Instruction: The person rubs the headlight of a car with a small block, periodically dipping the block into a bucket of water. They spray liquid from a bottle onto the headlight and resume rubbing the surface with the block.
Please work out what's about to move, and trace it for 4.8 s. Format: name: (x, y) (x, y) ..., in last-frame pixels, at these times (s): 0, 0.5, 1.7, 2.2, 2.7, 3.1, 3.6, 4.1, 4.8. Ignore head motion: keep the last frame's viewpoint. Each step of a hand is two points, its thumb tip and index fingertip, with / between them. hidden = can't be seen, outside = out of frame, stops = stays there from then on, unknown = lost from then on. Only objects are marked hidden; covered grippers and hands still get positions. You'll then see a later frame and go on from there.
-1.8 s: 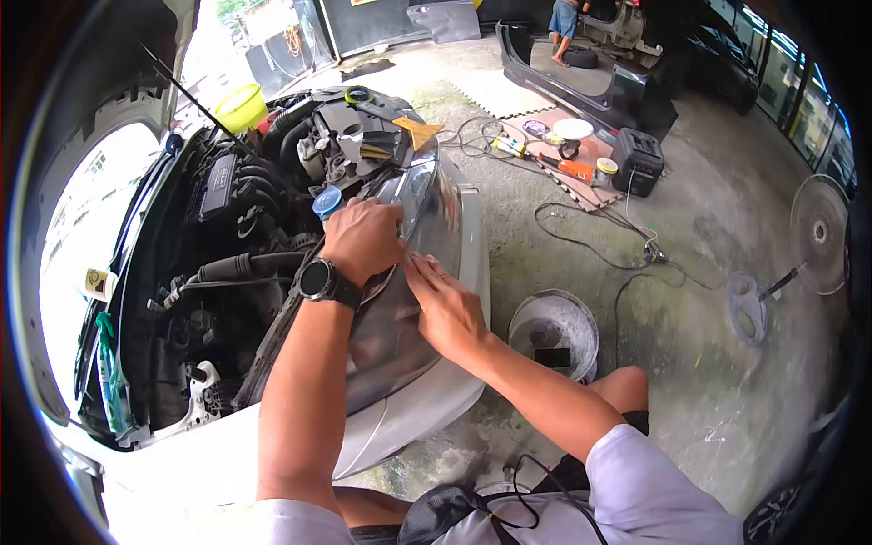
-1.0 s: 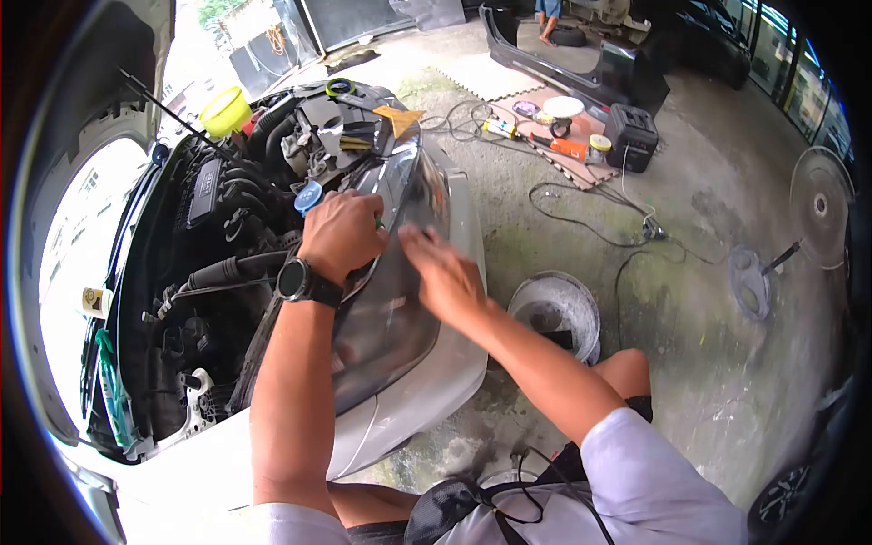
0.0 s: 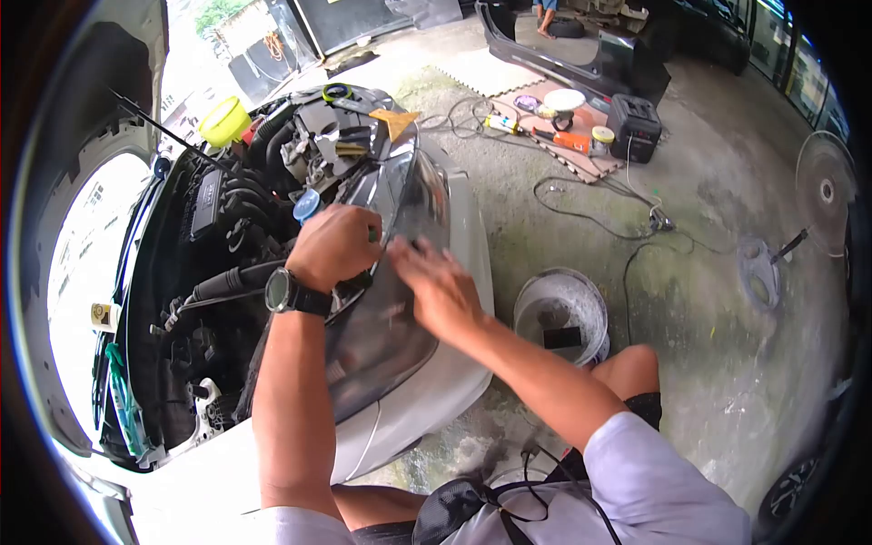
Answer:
left hand: (370, 245)/(369, 237) (369, 237)/(365, 225) (377, 230)/(372, 222) (392, 221)/(393, 197) (376, 233)/(375, 216) (374, 247)/(376, 228) (371, 253)/(373, 238) (371, 248)/(374, 233) (374, 246)/(372, 233)
right hand: (418, 282)/(397, 244) (423, 258)/(408, 221) (428, 268)/(418, 225) (429, 311)/(417, 266) (435, 328)/(419, 288) (435, 318)/(419, 280) (435, 294)/(424, 252) (433, 267)/(426, 228) (427, 284)/(412, 247)

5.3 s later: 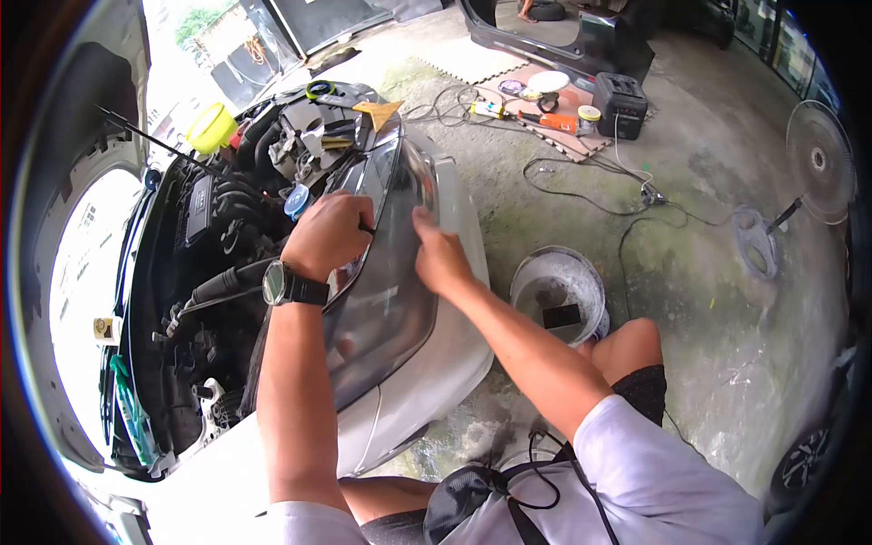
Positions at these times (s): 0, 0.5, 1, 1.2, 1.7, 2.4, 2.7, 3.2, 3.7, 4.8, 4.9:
right hand: (430, 240)/(418, 206) (423, 277)/(406, 243) (429, 238)/(417, 206) (421, 274)/(402, 240) (430, 239)/(420, 205) (431, 257)/(417, 223) (431, 251)/(417, 218) (425, 251)/(415, 219) (438, 258)/(413, 225) (430, 244)/(418, 209) (422, 247)/(411, 211)

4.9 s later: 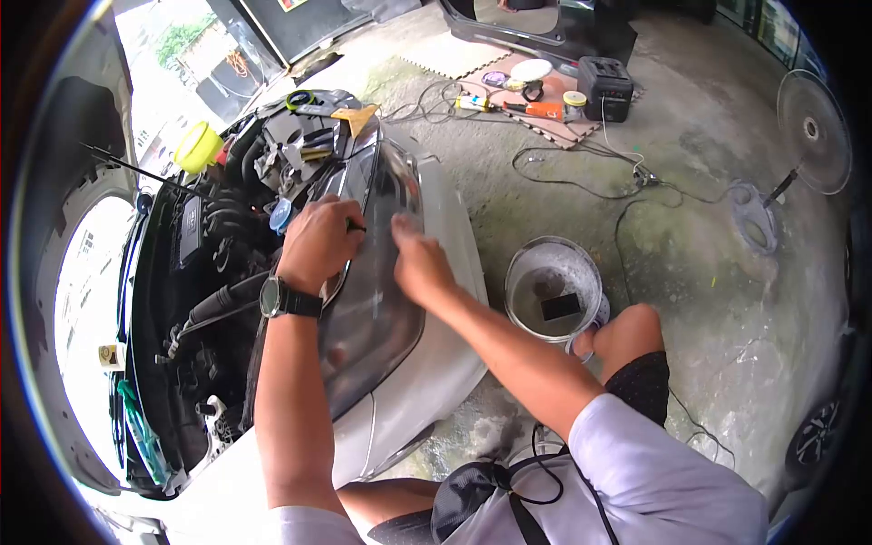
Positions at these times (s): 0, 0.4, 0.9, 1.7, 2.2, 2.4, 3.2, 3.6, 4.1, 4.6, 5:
small sanding block wrapped in dark sandpaper: hidden hidden hidden hidden hidden hidden hidden (496, 270) (506, 346) hidden hidden
green spray nozzle: (353, 225) (353, 225) (354, 226) (353, 225) (352, 224) (352, 224) (350, 226) (336, 230) stops
left hand: (354, 232)/(355, 222) (356, 232)/(355, 221) (354, 238)/(354, 226) (356, 237)/(355, 225) (354, 234)/(352, 223) (356, 233)/(353, 222) (356, 234)/(356, 222) (361, 229)/(350, 193) (489, 354)/(506, 341) (410, 314)/(424, 290) (404, 314)/(420, 287)
right hand: (406, 251)/(393, 215) (409, 248)/(399, 213) (404, 261)/(387, 228) (412, 241)/(397, 210) (412, 253)/(398, 218) (415, 267)/(396, 234) (417, 255)/(404, 220) (509, 270)/(490, 242) (503, 322)/(485, 312) (574, 228)/(559, 224) (569, 225)/(554, 221)

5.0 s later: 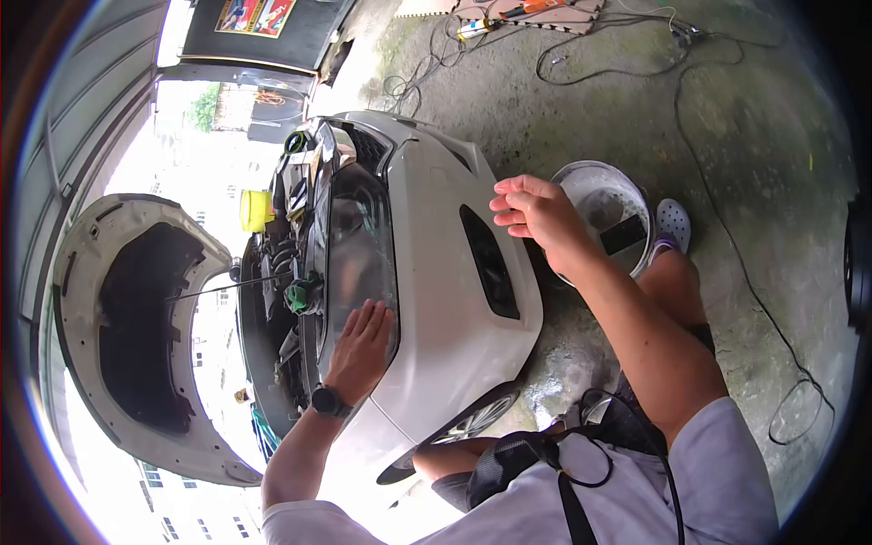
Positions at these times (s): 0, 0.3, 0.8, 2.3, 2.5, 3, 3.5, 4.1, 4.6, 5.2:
left hand: (376, 335)/(386, 307) (367, 297)/(374, 267) (377, 277)/(381, 249) (388, 303)/(387, 275) (386, 269)/(386, 243) (386, 266)/(387, 238) (387, 275)/(387, 248) (388, 308)/(388, 283) (368, 343)/(375, 318) (439, 378)/(407, 358)
right hand: (510, 193)/(497, 190) (503, 192)/(492, 190) (511, 189)/(500, 188) (517, 173)/(507, 177) (519, 176)/(508, 179) (522, 176)/(511, 181) (516, 177)/(506, 181) (508, 176)/(498, 182) (450, 276)/(444, 254) (428, 377)/(414, 357)

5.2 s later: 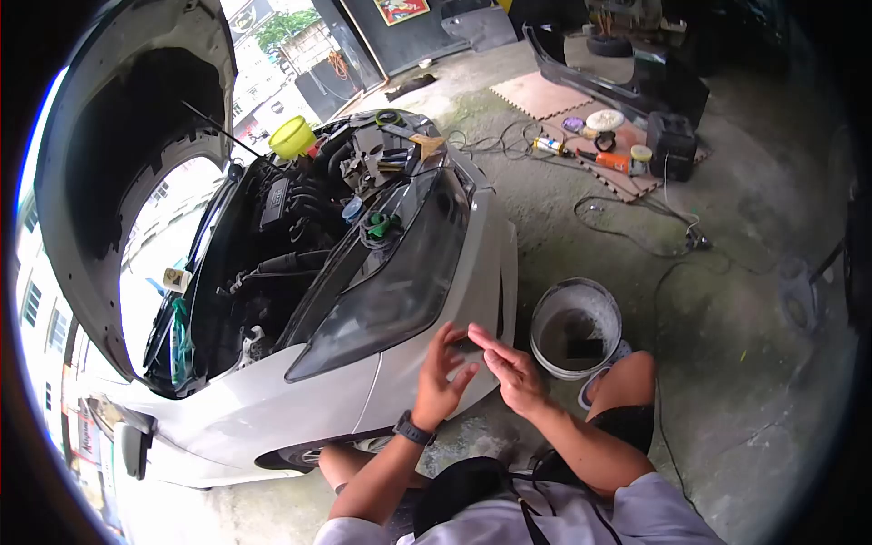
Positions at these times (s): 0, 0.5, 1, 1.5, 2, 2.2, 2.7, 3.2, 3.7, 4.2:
small sanding block wrapped in dark sandpaper: hidden (467, 408) (480, 404) (481, 318) (478, 246) (474, 266) (474, 245) (471, 258) (475, 242) (470, 256)
left hand: (474, 361)/(461, 331) (464, 417)/(465, 377) (464, 400)/(464, 388) (435, 313)/(431, 300) (407, 238)/(398, 204) stops
right hand: (488, 349)/(473, 331) (469, 410)/(472, 396) (481, 398)/(480, 387) (484, 318)/(481, 306) (466, 266)/(461, 243) (465, 279)/(461, 255) (469, 264)/(463, 239) (465, 278)/(458, 253) (471, 260)/(467, 238) (466, 273)/(461, 250)

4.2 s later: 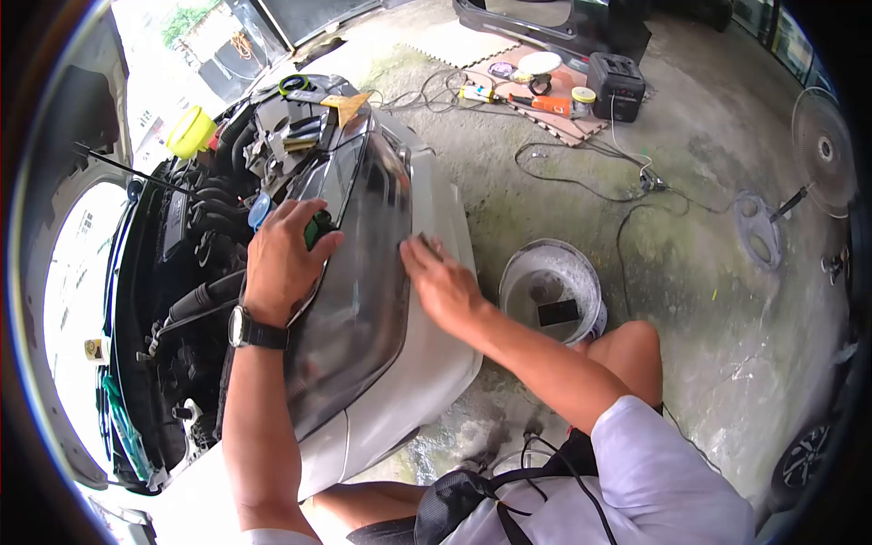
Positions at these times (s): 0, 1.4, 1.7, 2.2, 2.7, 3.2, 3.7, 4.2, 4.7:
small sanding block wrapped in dark sandpaper: (426, 247) (408, 279) (427, 283) (431, 285) (436, 289) (436, 278) (447, 265) (452, 286) (443, 298)
left hand: (334, 238)/(320, 204) (396, 298)/(410, 248) (413, 294)/(418, 262) (421, 312)/(423, 286) (413, 300)/(416, 296) (424, 308)/(421, 276) (426, 303)/(438, 278) (422, 289)/(411, 265) (422, 284)/(416, 281)
right hand: (425, 269)/(413, 240) (426, 264)/(403, 249) (459, 275)/(427, 246) (458, 299)/(459, 235) (468, 319)/(459, 277) (466, 292)/(466, 272) (483, 291)/(490, 286) (458, 297)/(461, 266) (444, 301)/(453, 286)

